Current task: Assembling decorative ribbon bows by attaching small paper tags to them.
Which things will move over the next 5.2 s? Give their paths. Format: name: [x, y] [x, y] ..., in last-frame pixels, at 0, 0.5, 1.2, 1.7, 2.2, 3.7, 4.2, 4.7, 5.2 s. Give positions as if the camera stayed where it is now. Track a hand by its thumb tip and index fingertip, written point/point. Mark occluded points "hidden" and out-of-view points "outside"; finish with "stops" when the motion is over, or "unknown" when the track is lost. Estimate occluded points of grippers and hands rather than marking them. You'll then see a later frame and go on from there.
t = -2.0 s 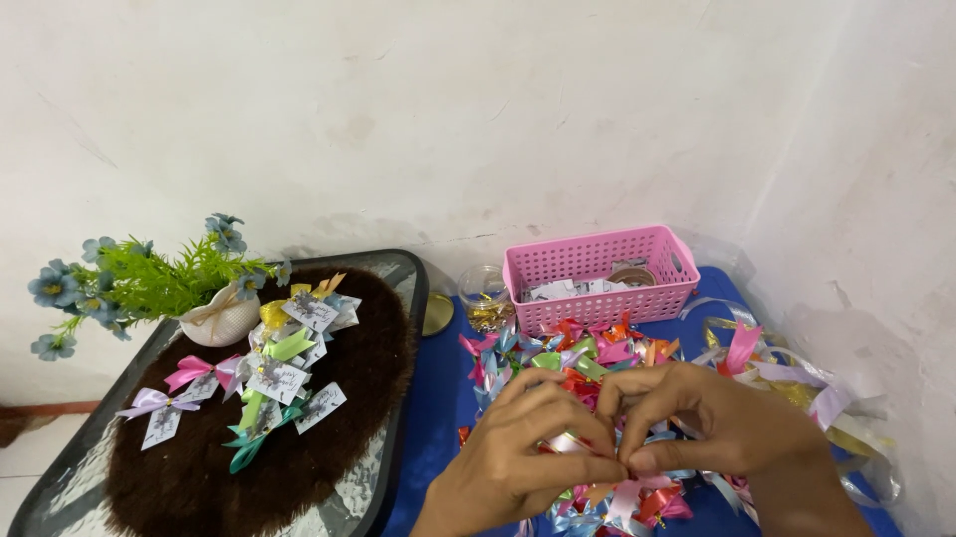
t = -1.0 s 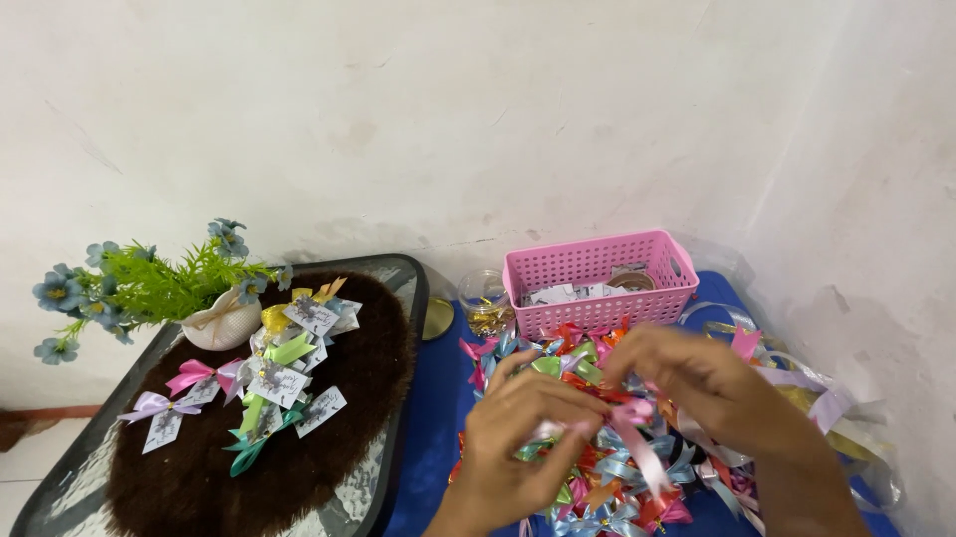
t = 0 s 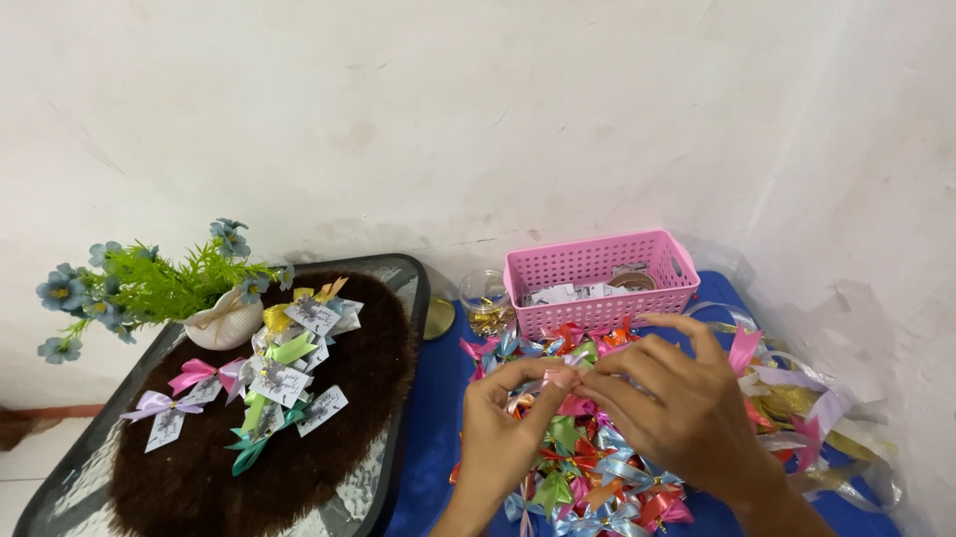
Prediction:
light pink ribbon bow: [568, 379] [591, 384] [588, 370] [573, 363] [567, 359] [595, 379] [588, 375] [589, 367] [585, 360]
left hand: [569, 371]/[577, 376] [589, 386]/[592, 386] [593, 379]/[589, 378] [581, 371]/[576, 377] [571, 366]/[566, 372] [591, 394]/[589, 401] [582, 373]/[582, 370] [587, 382]/[580, 376] [580, 371]/[579, 384]
right hand: [578, 385]/[581, 379] [630, 363]/[609, 372] [611, 371]/[612, 381] [595, 385]/[586, 366] [586, 360]/[595, 370] [595, 388]/[587, 305] [592, 379]/[596, 295] [590, 376]/[596, 287] [596, 370]/[598, 294]

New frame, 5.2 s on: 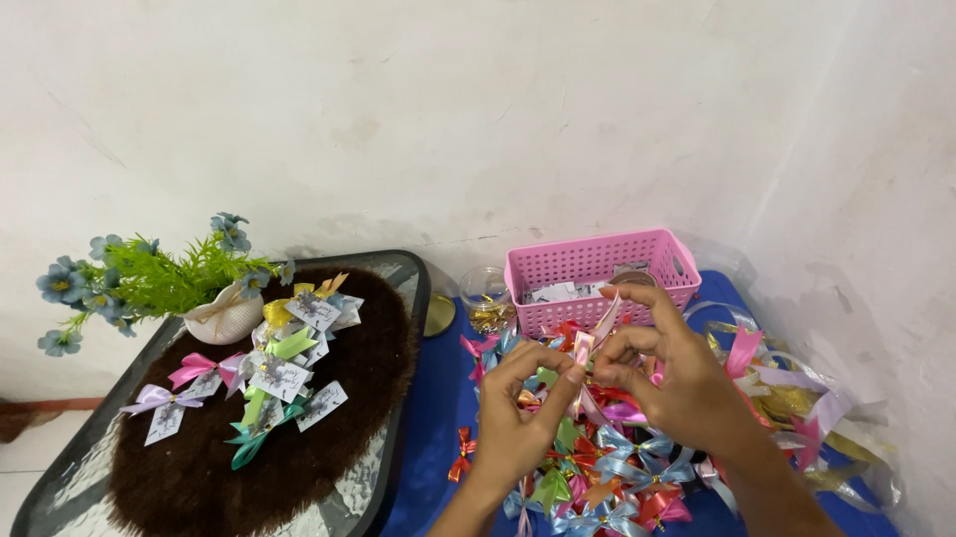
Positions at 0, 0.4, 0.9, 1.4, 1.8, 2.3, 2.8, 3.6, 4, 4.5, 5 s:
light pink ribbon bow: [586, 358] [600, 370] [579, 363] [580, 354] [556, 342] [552, 338] [541, 308] [533, 329] [543, 340] [548, 346] [558, 350]
small printed paper tag: hidden hidden hidden hidden hidden hidden [609, 239] [574, 364] [576, 371] [581, 386] [580, 390]
left hand: [581, 369]/[579, 381] [593, 388]/[589, 394] [577, 364]/[576, 373] [577, 366]/[574, 374] [547, 351]/[544, 364] [549, 352]/[546, 362] [531, 339]/[531, 341] [525, 352]/[529, 340] [533, 360]/[538, 353] [541, 370]/[544, 359] [548, 371]/[550, 362]
right hand: [597, 368]/[600, 292] [607, 375]/[605, 321] [601, 359]/[607, 355] [599, 346]/[600, 336] [607, 266]/[603, 270] [607, 292]/[611, 283] [615, 246]/[621, 261] [579, 378]/[587, 377] [590, 377]/[591, 350] [589, 388]/[587, 364] [590, 390]/[583, 368]

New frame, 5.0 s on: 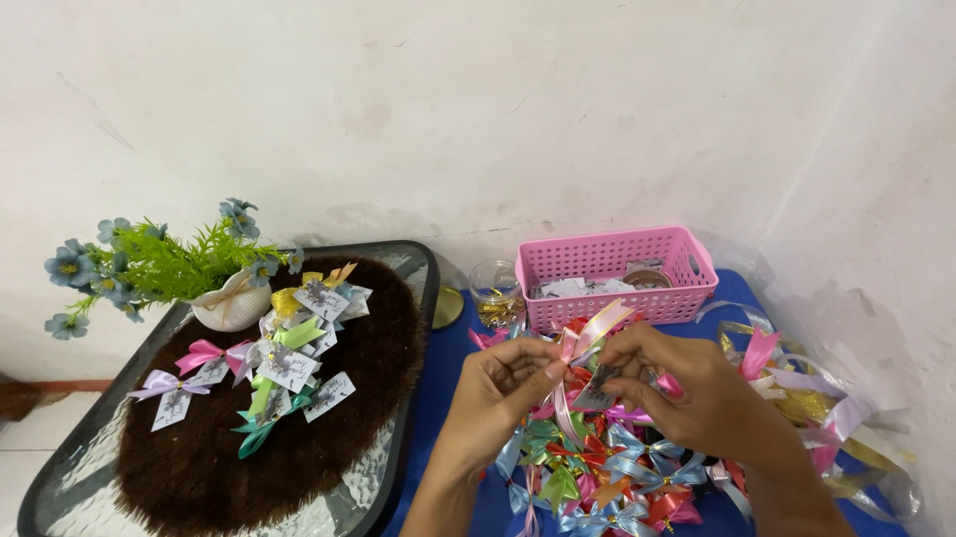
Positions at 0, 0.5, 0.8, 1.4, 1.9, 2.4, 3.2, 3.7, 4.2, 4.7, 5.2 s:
light pink ribbon bow: [575, 348] [587, 348] [592, 351] [595, 358] [589, 359] [584, 364] [584, 374] [580, 372] [583, 359] [577, 368] [585, 369]
small printed paper tag: [597, 389] [596, 375] [596, 370] [597, 375] [599, 373] [607, 406] [603, 396] [606, 393] [602, 385] stops
left hand: [564, 369]/[566, 360] [573, 375]/[580, 354] [576, 379]/[590, 355] [582, 379]/[592, 365] [581, 378]/[586, 361] [585, 388]/[581, 345] [589, 383]/[591, 375] [590, 379]/[584, 374] [580, 364]/[578, 369] [582, 369]/[580, 369] [584, 373]/[586, 373]
right hand: [608, 389]/[601, 367] [601, 378]/[623, 352] [599, 385]/[622, 356] [597, 388]/[621, 353] [600, 387]/[606, 341] [593, 370]/[589, 367] [593, 366]/[609, 369] [595, 359]/[598, 359] [606, 356]/[602, 348] [615, 359]/[586, 350] [616, 363]/[601, 367]

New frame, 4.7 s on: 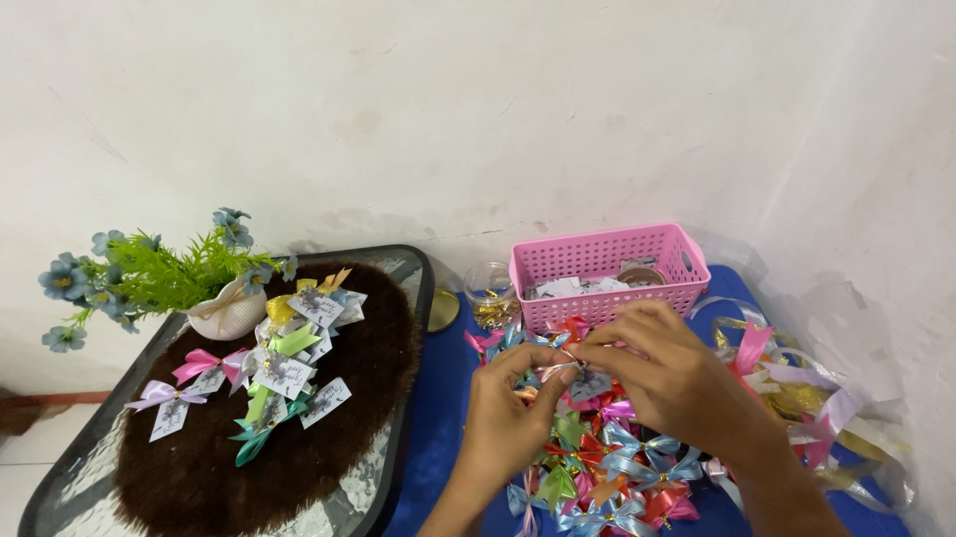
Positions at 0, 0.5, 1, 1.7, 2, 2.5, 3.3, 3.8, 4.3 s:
light pink ribbon bow: [568, 367] [577, 368] [572, 351] [580, 343] [575, 336] [558, 319] [284, 368] [247, 359] [241, 359]
small printed paper tag: [589, 383] [589, 384] [585, 376] [588, 375] [584, 368] [566, 353] [311, 370] [264, 356] [255, 354]
left hand: [572, 368]/[571, 368] [575, 372]/[577, 372] [566, 355]/[567, 357] [568, 351]/[566, 356] [557, 345]/[557, 347] [536, 333]/[545, 326] [437, 312]/[452, 307] [448, 313]/[461, 312] [441, 309]/[452, 312]
right hand: [605, 358]/[575, 349] [606, 361]/[591, 366] [574, 357]/[574, 343] [593, 350]/[587, 298] [589, 345]/[591, 265] [583, 355]/[594, 268] [342, 359]/[333, 348] [303, 357]/[280, 349] [632, 302]/[626, 289]

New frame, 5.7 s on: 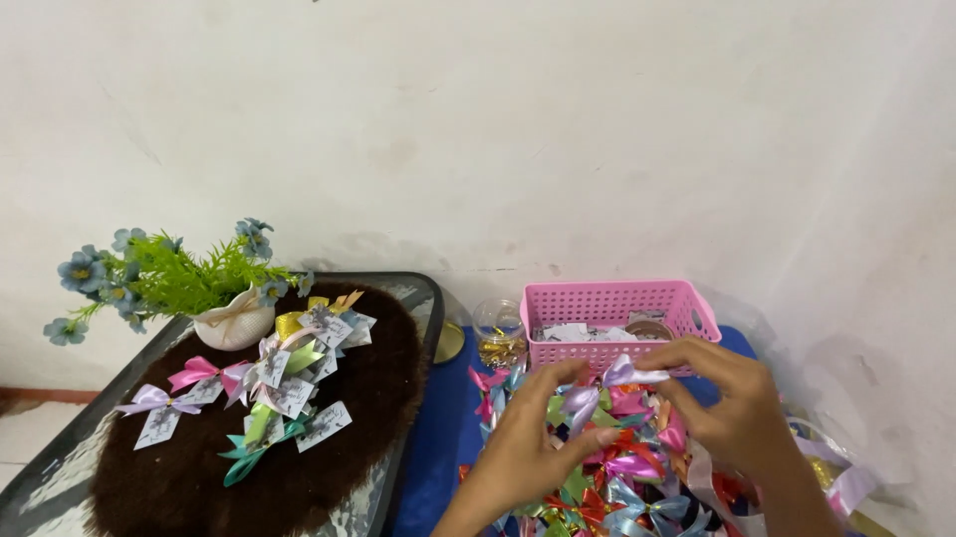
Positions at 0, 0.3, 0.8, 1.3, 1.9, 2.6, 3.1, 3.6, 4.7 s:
lavender ribbon bow: [605, 383] [615, 402] [642, 442] [634, 430] [618, 419] [651, 453] [612, 422] [586, 386] [568, 393]
left hand: [612, 426]/[590, 365] [556, 411]/[607, 387] [648, 484]/[629, 408] [621, 440]/[626, 434] [607, 429]/[607, 428] [617, 431]/[626, 434] [609, 416]/[605, 414] [579, 382]/[577, 400] [589, 390]/[589, 393]
right hand: [650, 383]/[640, 368] [696, 392]/[668, 339] [683, 440]/[681, 434] [649, 442]/[642, 426] [625, 431]/[616, 423] [636, 433]/[635, 446] [623, 414]/[614, 430] [608, 404]/[590, 394] [605, 397]/[595, 391]

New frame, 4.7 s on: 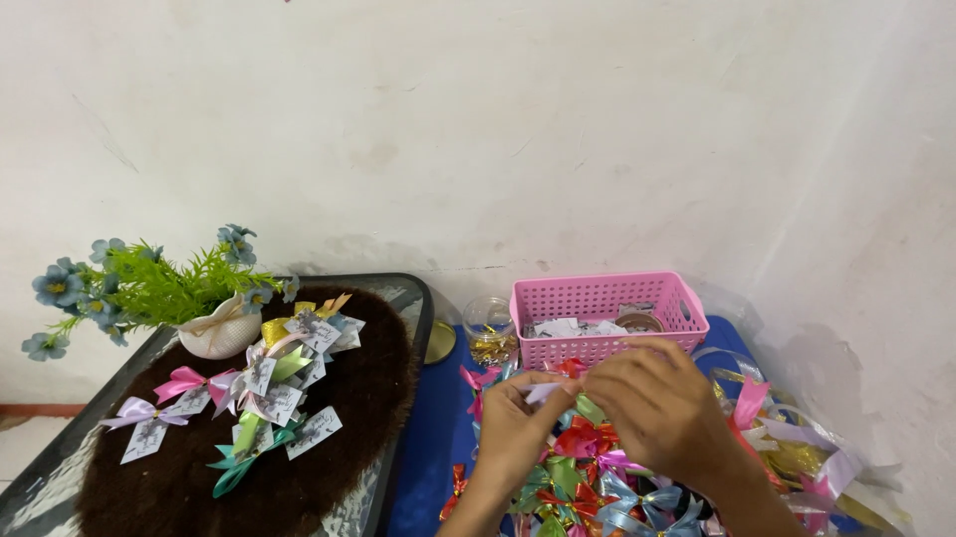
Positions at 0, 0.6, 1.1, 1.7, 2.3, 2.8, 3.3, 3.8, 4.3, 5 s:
lavender ribbon bow: [556, 389] [584, 387] [577, 389] [580, 392] [584, 397] [591, 402] [601, 406] [608, 412] stops
left hand: [577, 385]/[578, 388] [588, 397]/[559, 349] [575, 382]/[570, 397] [583, 395]/[574, 408] [585, 399]/[577, 411] [593, 403]/[584, 416] [596, 411]/[593, 411] [591, 412]/[594, 413] [610, 421]/[595, 414] [600, 412]/[591, 426]
right hand: [592, 392]/[582, 387] [595, 400]/[595, 392] [593, 394]/[588, 389] [598, 397]/[595, 402] [591, 407]/[597, 405] [604, 401]/[617, 412] [608, 392]/[607, 343] [597, 426]/[606, 330] [605, 428]/[608, 327] [612, 417]/[616, 340]

